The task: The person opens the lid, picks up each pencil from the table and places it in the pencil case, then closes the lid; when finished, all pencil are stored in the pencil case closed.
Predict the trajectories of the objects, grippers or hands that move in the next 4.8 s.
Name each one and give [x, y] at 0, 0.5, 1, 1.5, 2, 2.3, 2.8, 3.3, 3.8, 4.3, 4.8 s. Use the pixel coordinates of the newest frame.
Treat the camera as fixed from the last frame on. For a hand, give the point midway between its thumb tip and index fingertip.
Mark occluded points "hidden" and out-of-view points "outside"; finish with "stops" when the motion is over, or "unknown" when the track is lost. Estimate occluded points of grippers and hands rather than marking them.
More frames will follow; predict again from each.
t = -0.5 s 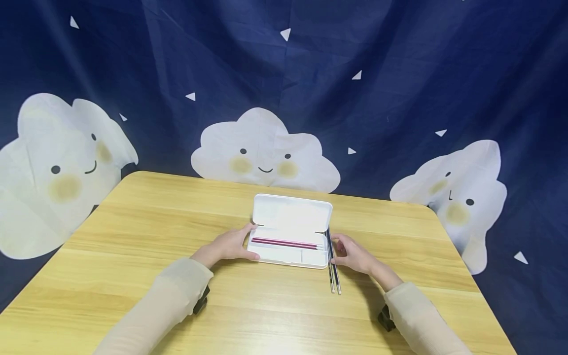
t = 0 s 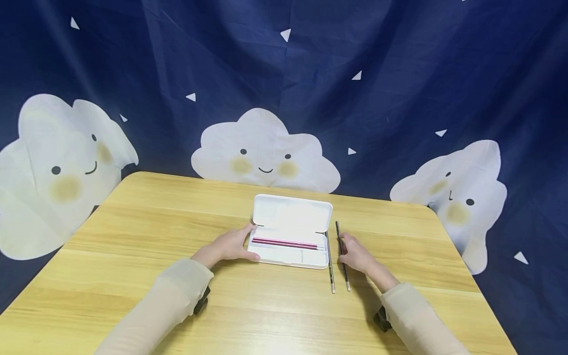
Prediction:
dark pencil: [343, 255] [348, 254] [354, 244] [356, 231] [347, 223] [338, 224] [315, 228] [298, 233] [288, 234] [283, 238] [285, 238]
right hand: [339, 248] [346, 250] [352, 241] [356, 228] [348, 226] [339, 228] [317, 234] [302, 236] [291, 235] [285, 240] [293, 236]

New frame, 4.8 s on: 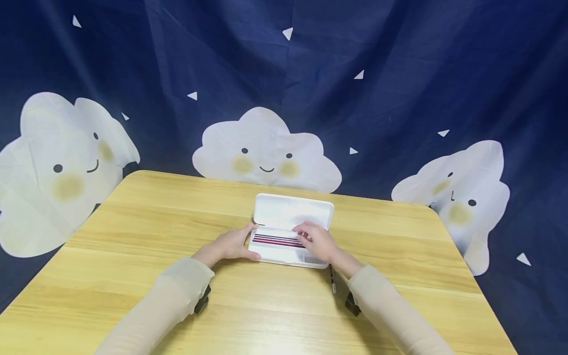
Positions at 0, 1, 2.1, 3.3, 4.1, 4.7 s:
dark pencil: [331, 270] [331, 270] [331, 270] [347, 250] [354, 222] [324, 222]
right hand: [294, 235] [333, 237] [334, 244] [347, 247] [354, 221] [328, 227]

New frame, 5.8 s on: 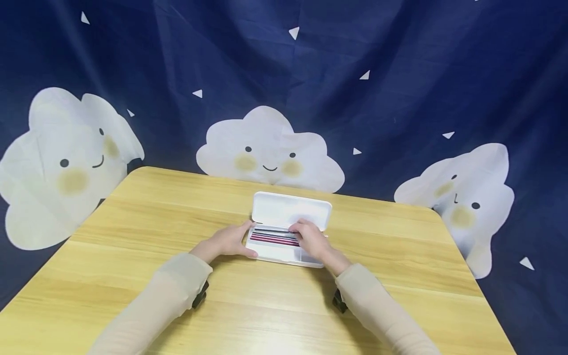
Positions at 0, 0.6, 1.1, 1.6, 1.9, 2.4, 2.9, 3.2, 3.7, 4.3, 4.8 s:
left hand: [255, 241] [256, 241] [256, 241] [256, 241] [255, 241] [256, 240] [254, 238] [250, 233] [251, 233] [246, 225] [250, 237]
right hand: [291, 234] [288, 235] [297, 238] [309, 240] [321, 224] [330, 210] [332, 211] [330, 214] [328, 221] [325, 236] [321, 243]

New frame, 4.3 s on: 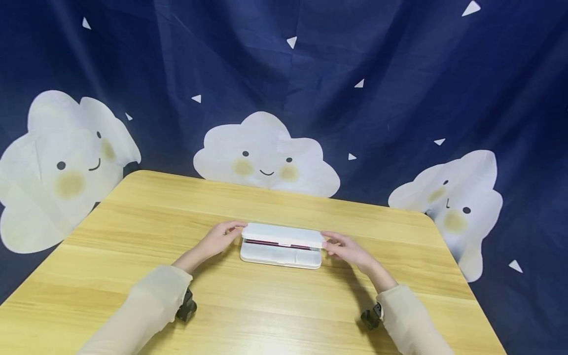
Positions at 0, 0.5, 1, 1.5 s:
left hand: [243, 228] [246, 240] stops
right hand: [321, 239] [317, 246] [317, 249] [315, 250]

